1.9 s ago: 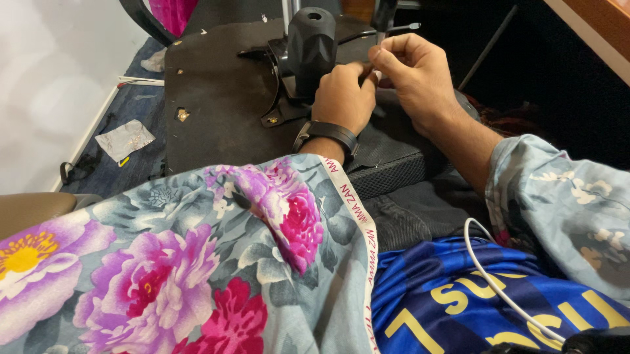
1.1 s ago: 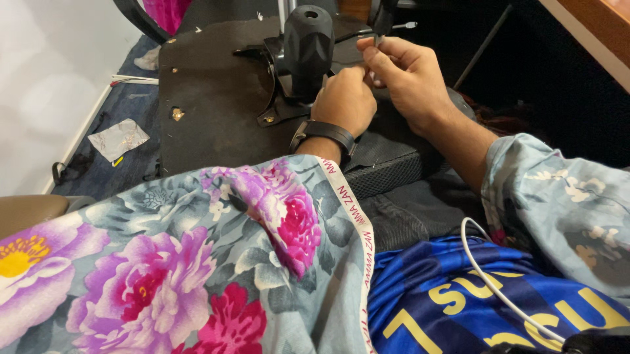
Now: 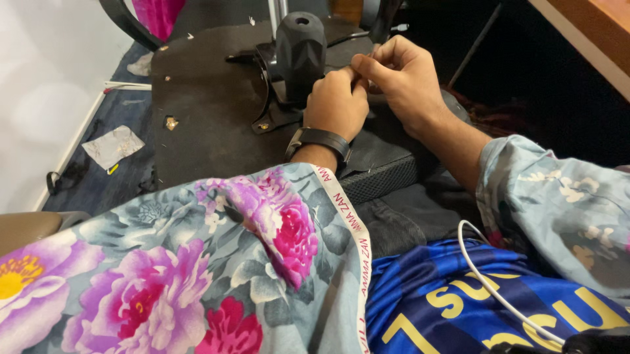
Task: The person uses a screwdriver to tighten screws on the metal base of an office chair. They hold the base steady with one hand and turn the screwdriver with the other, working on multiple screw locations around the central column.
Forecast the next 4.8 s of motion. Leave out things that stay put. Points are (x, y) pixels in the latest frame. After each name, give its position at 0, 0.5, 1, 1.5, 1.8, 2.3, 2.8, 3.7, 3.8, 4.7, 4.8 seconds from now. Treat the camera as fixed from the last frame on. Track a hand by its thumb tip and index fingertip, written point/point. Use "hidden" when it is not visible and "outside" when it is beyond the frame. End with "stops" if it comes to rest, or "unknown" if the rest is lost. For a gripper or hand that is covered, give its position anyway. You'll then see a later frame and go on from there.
black-handled screwdriver: (381, 29) (367, 27) (371, 31) (366, 28) (371, 26) (379, 24) (378, 28) (373, 24) (374, 24) (384, 23) (384, 22)
right hand: (360, 60)/(369, 65) (365, 59)/(357, 64) (363, 62)/(363, 63) (365, 56)/(361, 57) (362, 55)/(354, 55) (367, 55)/(365, 56) (367, 58)/(365, 60) (366, 60)/(356, 51) (363, 61)/(363, 52) (367, 56)/(372, 59) (367, 56)/(370, 57)

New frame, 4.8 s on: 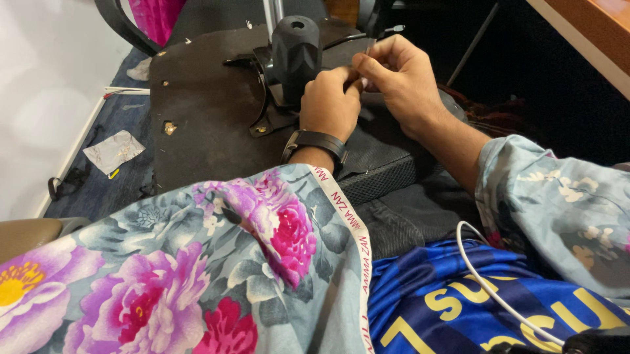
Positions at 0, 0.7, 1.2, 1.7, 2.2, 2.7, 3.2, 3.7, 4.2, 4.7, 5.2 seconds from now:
black-handled screwdriver: (377, 26) (375, 26) (379, 32) (370, 32) (371, 32) (373, 32) (369, 35) (366, 31) (372, 29) (357, 31) (360, 32)
right hand: (361, 59)/(364, 60) (360, 57)/(350, 51) (357, 57)/(356, 59) (354, 61)/(362, 63) (355, 60)/(361, 62) (355, 60)/(354, 68) (352, 64)/(357, 66) (356, 60)/(357, 60) (362, 59)/(362, 61) (355, 61)/(346, 56) (357, 62)/(350, 60)

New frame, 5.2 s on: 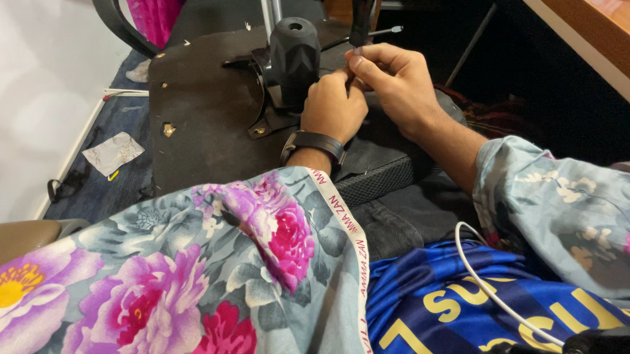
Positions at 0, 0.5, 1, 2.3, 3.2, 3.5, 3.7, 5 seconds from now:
black-handled screwdriver: (358, 33) (362, 33) (364, 33) (363, 30) (366, 36) (363, 29) (362, 29) (370, 28)

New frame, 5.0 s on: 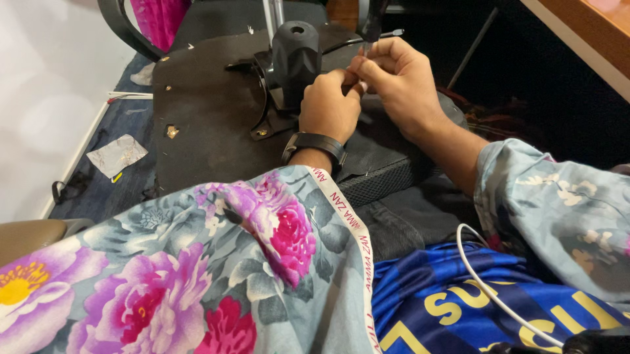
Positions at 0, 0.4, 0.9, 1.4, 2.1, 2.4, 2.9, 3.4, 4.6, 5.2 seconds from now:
black-handled screwdriver: (372, 30) (358, 32) (361, 31) (371, 30) (361, 34) (367, 38) (358, 36) (359, 37) (371, 32) (368, 35)
right hand: (361, 61)/(359, 56) (361, 59)/(345, 55) (354, 65)/(356, 67) (358, 60)/(352, 63) (357, 62)/(348, 59) (353, 68)/(360, 67) (354, 68)/(358, 68) (353, 67)/(354, 68) (359, 61)/(363, 62) (356, 66)/(362, 60)

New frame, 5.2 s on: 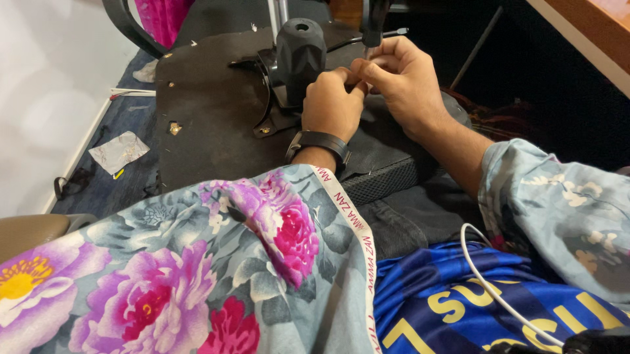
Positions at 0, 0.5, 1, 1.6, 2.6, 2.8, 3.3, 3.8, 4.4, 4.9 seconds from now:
black-handled screwdriver: (372, 34) (361, 31) (367, 35) (367, 32) (359, 33) (355, 31) (366, 29) (353, 33) (353, 33) (366, 29)
left hand: (365, 83)/(356, 82) (362, 77)/(358, 72) (366, 79)/(356, 80) (368, 80)/(359, 72) (357, 83)/(348, 78) (358, 80)/(351, 75) (361, 77)/(358, 68) (365, 77)/(355, 74) (358, 79)/(358, 84) (353, 91)/(359, 87)
right hand: (360, 65)/(366, 59) (360, 59)/(351, 57) (360, 63)/(355, 61) (358, 60)/(346, 54) (358, 61)/(353, 64) (353, 65)/(349, 62) (358, 60)/(347, 59) (353, 67)/(351, 70) (355, 60)/(345, 63) (359, 59)/(357, 61)

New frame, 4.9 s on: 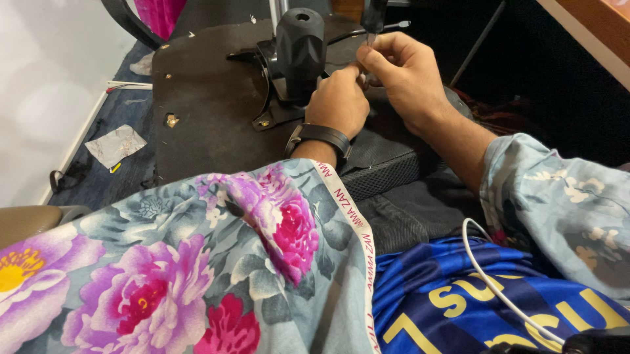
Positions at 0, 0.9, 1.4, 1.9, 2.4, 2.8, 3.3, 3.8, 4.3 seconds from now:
black-handled screwdriver: (372, 22) (381, 28) (377, 31) (367, 25) (375, 30) (378, 27) (420, 34) (426, 36) outside
left hand: (358, 85)/(363, 81) (368, 73)/(363, 72) (369, 74)/(357, 71) (366, 76)/(364, 81) (365, 80)/(365, 78) (367, 78)/(367, 76) (351, 66)/(352, 59) (291, 67)/(287, 67) (330, 31)/(320, 22)
right hand: (364, 53)/(362, 54) (363, 56)/(372, 56) (360, 58)/(368, 60) (362, 56)/(358, 56) (360, 57)/(353, 59) (375, 47)/(369, 50) (396, 41)/(406, 29) (388, 37)/(383, 35) outside

